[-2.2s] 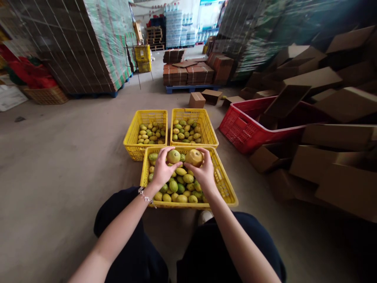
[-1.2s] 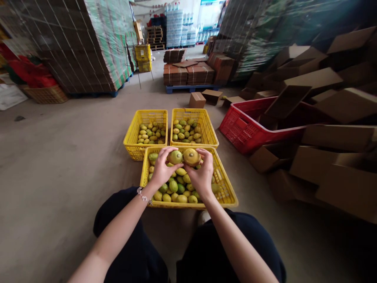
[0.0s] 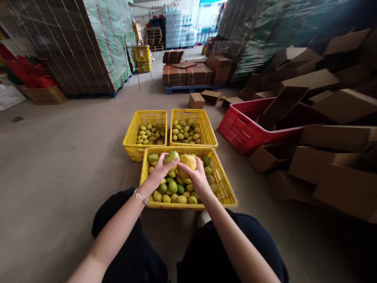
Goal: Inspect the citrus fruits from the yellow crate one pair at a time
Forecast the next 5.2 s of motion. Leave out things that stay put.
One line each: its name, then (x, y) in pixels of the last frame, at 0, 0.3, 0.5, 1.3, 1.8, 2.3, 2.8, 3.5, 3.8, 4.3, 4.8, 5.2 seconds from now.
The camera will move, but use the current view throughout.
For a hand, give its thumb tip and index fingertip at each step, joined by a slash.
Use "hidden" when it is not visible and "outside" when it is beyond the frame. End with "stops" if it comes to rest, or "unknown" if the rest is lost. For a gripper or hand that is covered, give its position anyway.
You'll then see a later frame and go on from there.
small yellow-green lemon: (171, 159) (168, 158) (169, 158) (166, 161) (164, 163) (163, 162) (165, 163) (162, 163) (163, 166) (161, 163) (162, 159) (163, 160)
left hand: (178, 159)/(174, 156) (166, 149)/(170, 152) (171, 152)/(170, 152) (167, 150)/(170, 154) (164, 157)/(168, 154) (164, 152)/(164, 155) (164, 152)/(166, 153) (162, 152)/(162, 155) (161, 155)/(163, 156) (158, 157)/(163, 154) (160, 152)/(166, 155) (162, 155)/(168, 150)
right hand: (179, 163)/(187, 158) (188, 156)/(187, 155) (194, 154)/(189, 156) (197, 153)/(191, 157) (194, 157)/(189, 157) (194, 156)/(192, 157) (189, 156)/(189, 158) (183, 161)/(181, 160) (190, 156)/(185, 158) (190, 157)/(186, 160) unknown

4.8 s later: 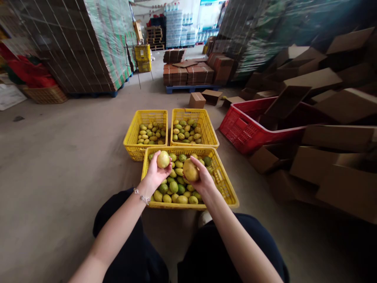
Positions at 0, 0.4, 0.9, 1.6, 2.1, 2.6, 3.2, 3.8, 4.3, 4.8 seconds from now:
small yellow-green lemon: (163, 160) (164, 160) (165, 160) (168, 162) (166, 161) (166, 162) (166, 162) (165, 158) (166, 161) (172, 213)
large golden yellow lemon: (192, 168) (193, 167) (195, 164) (189, 166) (187, 158) (188, 165) (187, 165) (182, 159) (188, 163) (212, 162)
left hand: (162, 152)/(168, 155) (163, 155)/(170, 150) (161, 151)/(163, 145) (163, 153)/(166, 148) (162, 152)/(164, 148) (162, 152)/(163, 149) (162, 154)/(164, 150) (158, 154)/(162, 149) (165, 153)/(168, 147) (179, 206)/(178, 208)

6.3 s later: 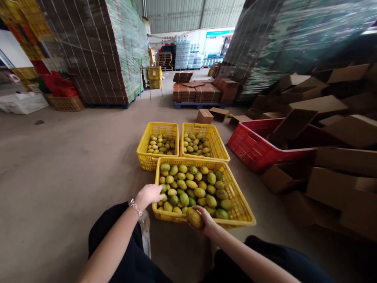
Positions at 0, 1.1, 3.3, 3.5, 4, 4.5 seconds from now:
large ridged yellow-green lemon: hidden hidden (154, 161) (160, 158) (179, 166) (192, 167)
large green lemon: hidden hidden (171, 181) (183, 166) (193, 177) (212, 170)
left hand: (163, 196)/(160, 194) (164, 196)/(161, 194) (149, 155)/(153, 151) (153, 152)/(159, 150) (170, 157)/(184, 159) (190, 164)/(191, 168)

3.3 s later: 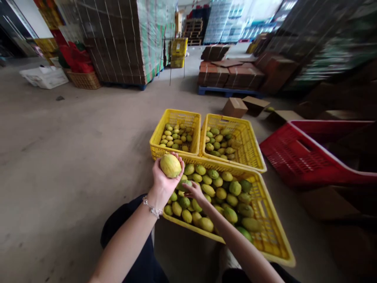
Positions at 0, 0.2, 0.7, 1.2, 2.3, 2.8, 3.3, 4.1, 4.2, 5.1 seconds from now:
large ridged yellow-green lemon: (170, 165) (178, 163) (203, 177) (224, 186) (234, 198) (219, 195) (215, 194) (225, 190) (225, 189) (230, 176)
large green lemon: (186, 186) (207, 176) (223, 199) (258, 198) (253, 198) (249, 209) (243, 211) (252, 198) (252, 197) (272, 196)
left hand: (164, 156)/(169, 152) (170, 153)/(178, 153) (192, 164)/(211, 170) (224, 183)/(222, 184) (238, 205)/(227, 184) (219, 180)/(228, 195) (214, 177)/(222, 194) (238, 206)/(224, 178) (237, 204)/(227, 178) (221, 171)/(224, 162)
right hand: (186, 179)/(187, 181) (205, 177)/(203, 174) (212, 203)/(215, 195) (253, 195)/(249, 196) (245, 201)/(255, 183) (256, 196)/(244, 206) (245, 194)/(238, 212) (240, 202)/(257, 189) (241, 201)/(261, 190) (296, 194)/(271, 185)

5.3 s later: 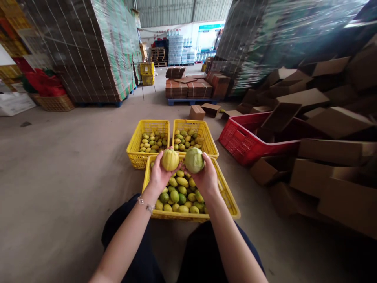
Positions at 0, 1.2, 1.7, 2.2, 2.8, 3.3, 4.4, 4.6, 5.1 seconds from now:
large ridged yellow-green lemon: (170, 160) (170, 168) (173, 174) (180, 165) (181, 168) (180, 168) (188, 162) (192, 162) (191, 166)
large green lemon: (194, 160) hidden (163, 159) (165, 164) (166, 168) (166, 167) (170, 162) (169, 162) (167, 165)
left hand: (164, 150)/(171, 148) (167, 157)/(173, 158) (158, 150)/(167, 153) (158, 155)/(169, 160) (159, 161)/(171, 162) (161, 158)/(172, 161) (172, 154)/(174, 153) (169, 152)/(173, 153) (162, 158)/(167, 156)
right hand: (202, 152)/(192, 155) (172, 163)/(171, 156) (167, 176)/(171, 162) (170, 172)/(177, 158) (170, 175)/(176, 159) (168, 175)/(175, 160) (189, 152)/(187, 156) (194, 152)/(191, 155) (195, 158)/(193, 159)

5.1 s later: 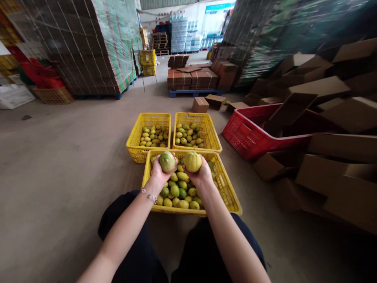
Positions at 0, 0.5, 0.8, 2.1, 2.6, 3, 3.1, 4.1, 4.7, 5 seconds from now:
large ridged yellow-green lemon: (193, 162) (191, 165) (191, 165) outside (206, 203) (183, 168) (184, 169) (186, 164) (188, 167) (189, 171)
right hand: (197, 154)/(195, 155) (195, 158)/(187, 157) (197, 157)/(193, 158) outside/(138, 255) (186, 209)/(195, 186) (190, 155)/(183, 160) (192, 156)/(184, 161) (190, 157)/(187, 159) (194, 159)/(191, 160) (191, 158)/(191, 160)

